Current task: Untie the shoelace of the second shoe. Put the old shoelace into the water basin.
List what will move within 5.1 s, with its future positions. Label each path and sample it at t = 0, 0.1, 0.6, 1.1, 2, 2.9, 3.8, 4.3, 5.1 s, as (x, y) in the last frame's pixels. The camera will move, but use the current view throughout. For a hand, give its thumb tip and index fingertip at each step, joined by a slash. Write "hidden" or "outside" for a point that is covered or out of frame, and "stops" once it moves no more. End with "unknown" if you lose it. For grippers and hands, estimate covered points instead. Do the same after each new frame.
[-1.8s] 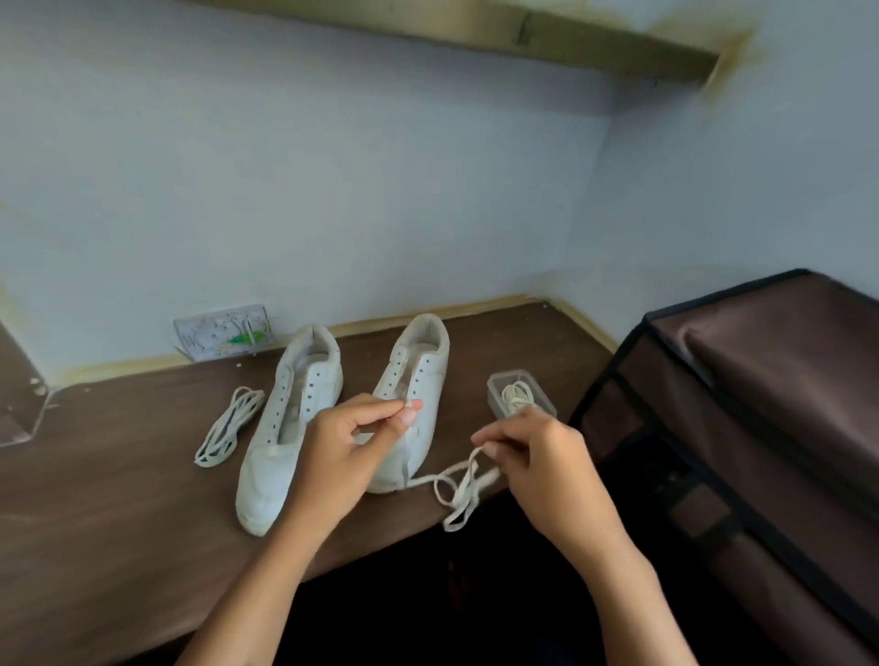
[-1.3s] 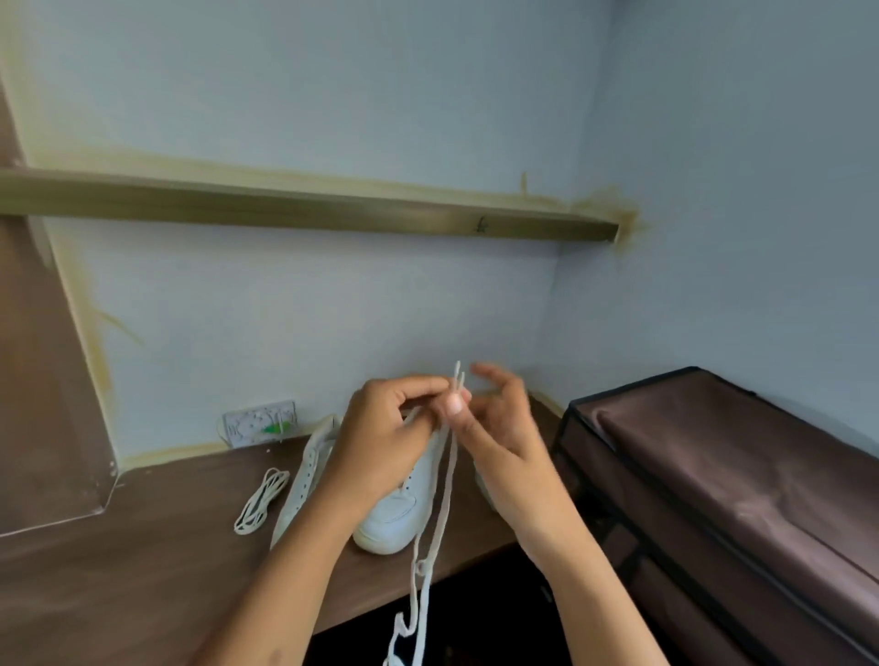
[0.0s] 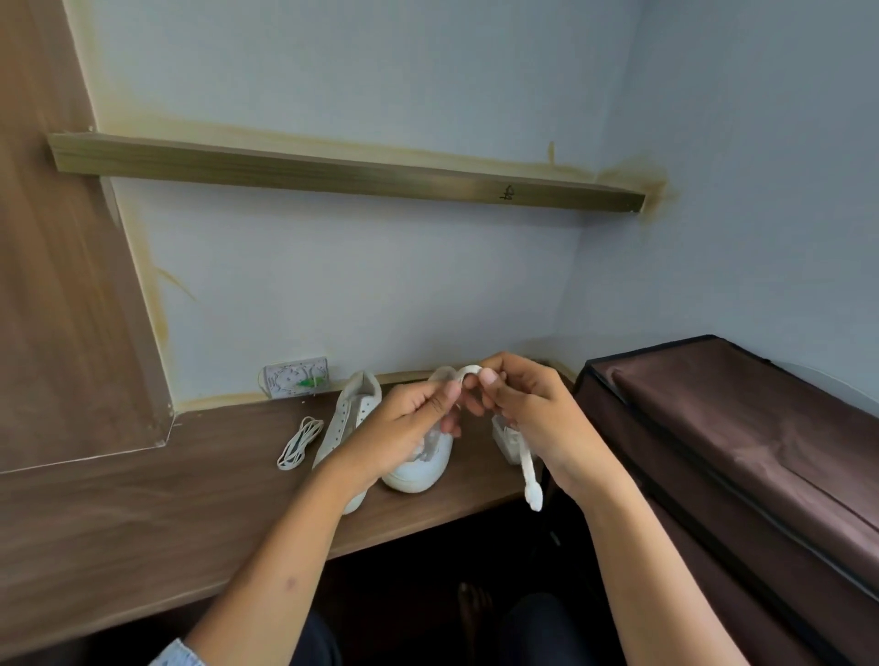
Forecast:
old white shoelace: (522, 446) (517, 460) (368, 406) (288, 435) (228, 526) outside hidden hidden hidden
old white shoelace: (299, 442) (299, 442) (299, 442) (294, 447) (233, 537) outside hidden hidden hidden
white sneaker: (349, 426) (349, 426) (349, 426) (349, 426) (349, 426) (349, 426) (349, 428) (381, 431) (385, 432)
white sneaker: (426, 446) (426, 446) (426, 446) (426, 446) (426, 446) (426, 446) (419, 421) (426, 415) (426, 415)
left hand: (455, 383)/(479, 405) (438, 375)/(454, 400) (311, 359)/(325, 369) (276, 438)/(286, 430) (232, 525)/(234, 517) outside (373, 470)/(331, 444) (404, 459)/(372, 447) (392, 451)/(371, 444)
right hand: (481, 371)/(471, 393) (477, 372)/(467, 389) (396, 403)/(382, 436) (308, 388)/(305, 394) (238, 518)/(234, 508) (158, 665)/(151, 656) (382, 488)/(392, 466) (510, 409)/(506, 411) (506, 401)/(529, 407)

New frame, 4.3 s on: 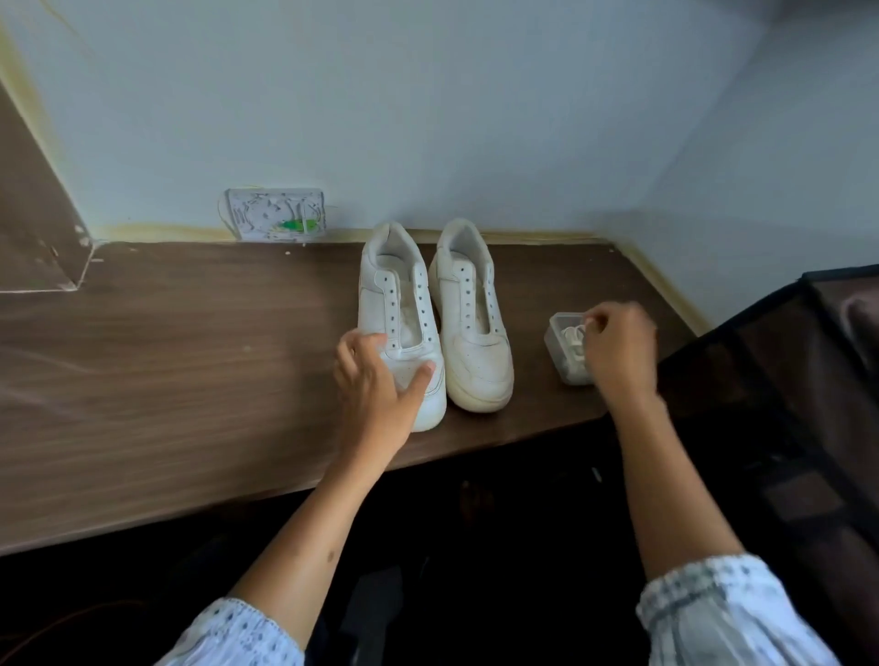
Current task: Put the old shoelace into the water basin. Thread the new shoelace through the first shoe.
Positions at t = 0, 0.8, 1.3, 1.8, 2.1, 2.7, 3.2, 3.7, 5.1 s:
new white shoelace: (577, 338) (587, 332) (546, 275) (515, 331) (527, 339) (520, 342) (521, 344) (516, 346) (524, 328)
left hand: (430, 367)/(384, 342) (412, 352)/(383, 336) (440, 319)/(433, 289) (435, 320)/(460, 313) (400, 315)/(432, 293) (433, 320)/(430, 314) (419, 341)/(423, 330) (410, 341)/(424, 332) (376, 345)/(421, 327)
right hand: (595, 318)/(585, 319) (576, 299)/(603, 311) (566, 258)/(553, 264) (535, 317)/(521, 316) (535, 327)/(578, 303) (435, 327)/(429, 315) (447, 338)/(442, 337) (439, 340)/(431, 337) (456, 295)/(449, 296)

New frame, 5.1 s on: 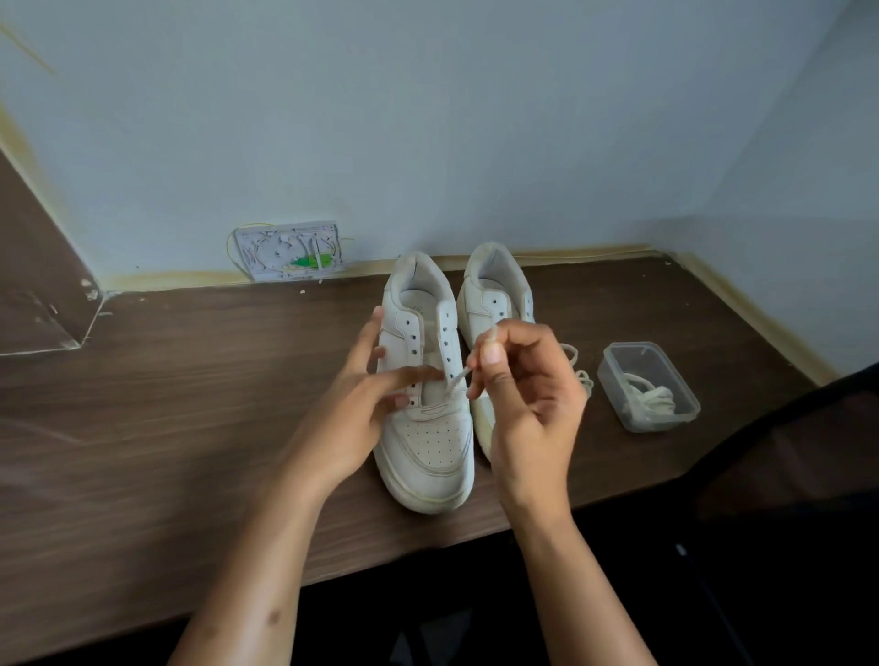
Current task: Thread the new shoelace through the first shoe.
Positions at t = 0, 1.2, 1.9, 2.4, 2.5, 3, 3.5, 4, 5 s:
new white shoelace: (575, 376) (558, 384) (510, 396) (520, 399) (508, 396) (484, 405) (470, 402) (436, 394) (429, 399)
left hand: (395, 398)/(446, 377) (404, 406)/(413, 398) (284, 339)/(287, 330) (404, 393)/(402, 396) (370, 367)/(376, 371) (415, 405)/(409, 401) (397, 378)/(382, 362) (305, 339)/(301, 334) (411, 389)/(395, 395)
right hand: (485, 342)/(476, 346) (435, 417)/(438, 383) (414, 462)/(434, 428) (414, 463)/(431, 430) (412, 466)/(428, 429) (414, 459)/(425, 433) (405, 470)/(421, 439) (404, 464)/(422, 430) (454, 407)/(464, 383)

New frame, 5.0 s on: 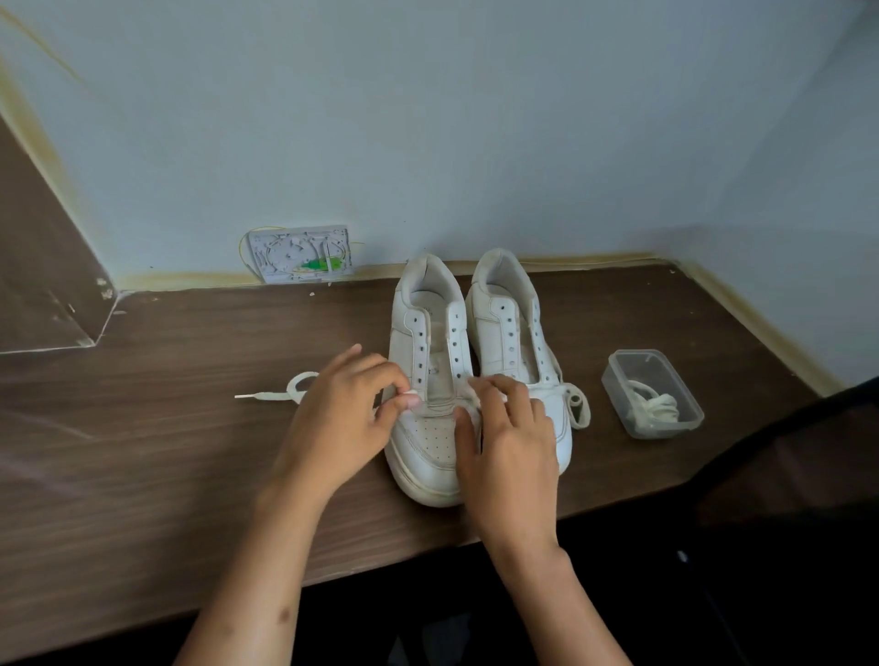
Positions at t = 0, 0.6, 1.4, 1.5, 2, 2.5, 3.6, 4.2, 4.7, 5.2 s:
new white shoelace: (438, 402) (433, 397) (429, 402) (428, 400) (430, 410) hidden hidden hidden (425, 443) (430, 416)
left hand: (420, 393)/(404, 398) (356, 351)/(357, 366) (381, 370)/(376, 376) (369, 349)/(367, 362) (366, 333)/(361, 398) unknown
right hand: (462, 411)/(473, 387) (473, 397)/(486, 419) (463, 399)/(464, 404) (463, 399)/(463, 406) (511, 341)/(513, 405) unknown

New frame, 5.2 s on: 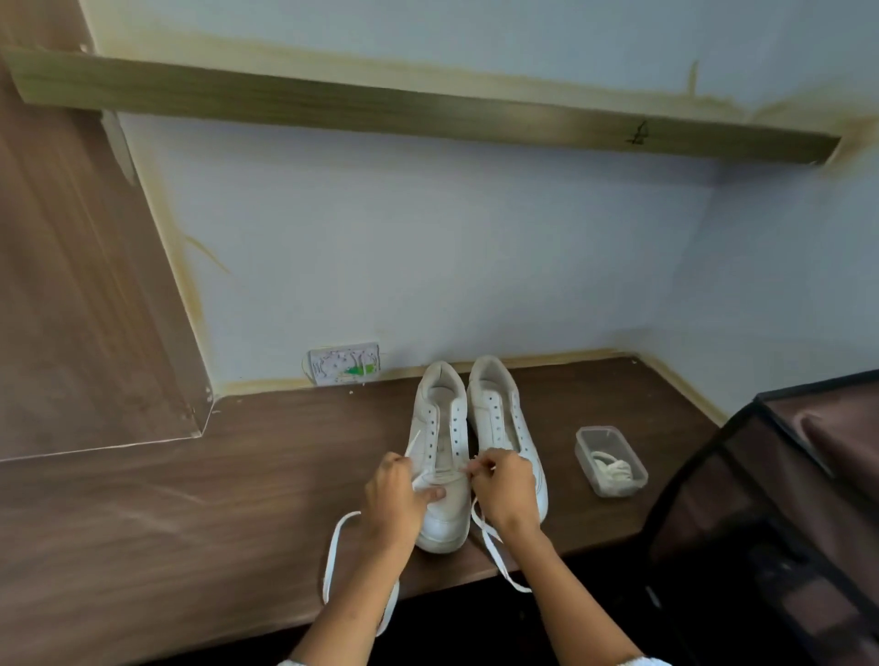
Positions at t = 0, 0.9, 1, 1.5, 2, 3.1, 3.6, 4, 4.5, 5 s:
new white shoelace: (442, 478) (516, 329) (546, 297) hidden (658, 174) (434, 472) (433, 474) (440, 478) (442, 476) (441, 466)
left hand: (444, 485)/(414, 469) outside outside unknown
right hand: (478, 466)/(472, 481) outside outside unknown

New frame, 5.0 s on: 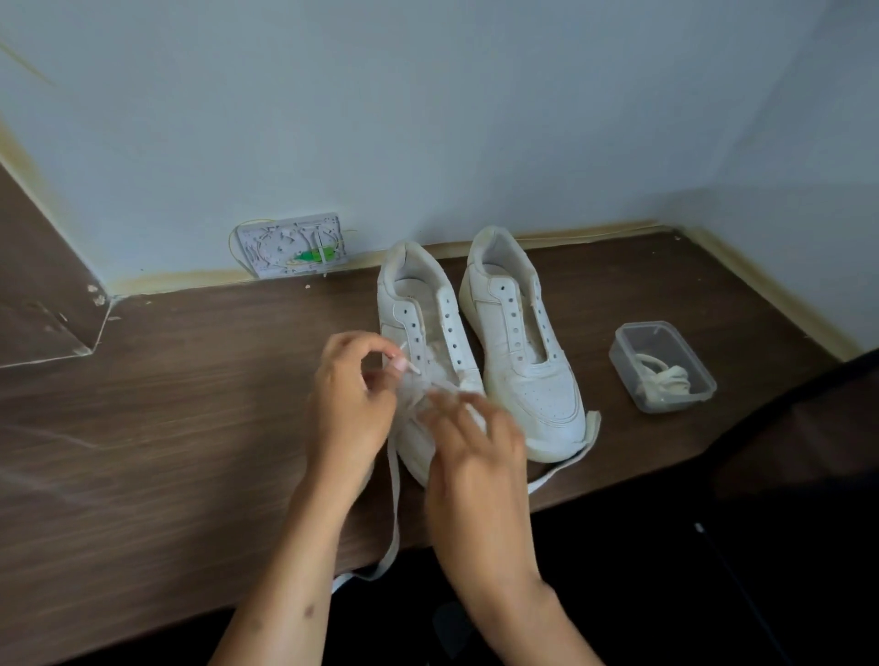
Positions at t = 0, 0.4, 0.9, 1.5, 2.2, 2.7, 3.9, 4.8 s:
left hand: (398, 357)/(406, 354) (350, 334)/(330, 300) (287, 313)/(289, 301) (222, 318)/(222, 313) (303, 328)/(296, 321) (374, 343)/(375, 346) (423, 356)/(426, 345) (425, 374)/(426, 370)
right hand: (451, 447)/(422, 404) (457, 481)/(432, 416) (434, 487)/(435, 419) (395, 505)/(424, 415) (393, 506)/(422, 418) (395, 485)/(409, 415) (458, 360)/(455, 353) (471, 353)/(460, 355)

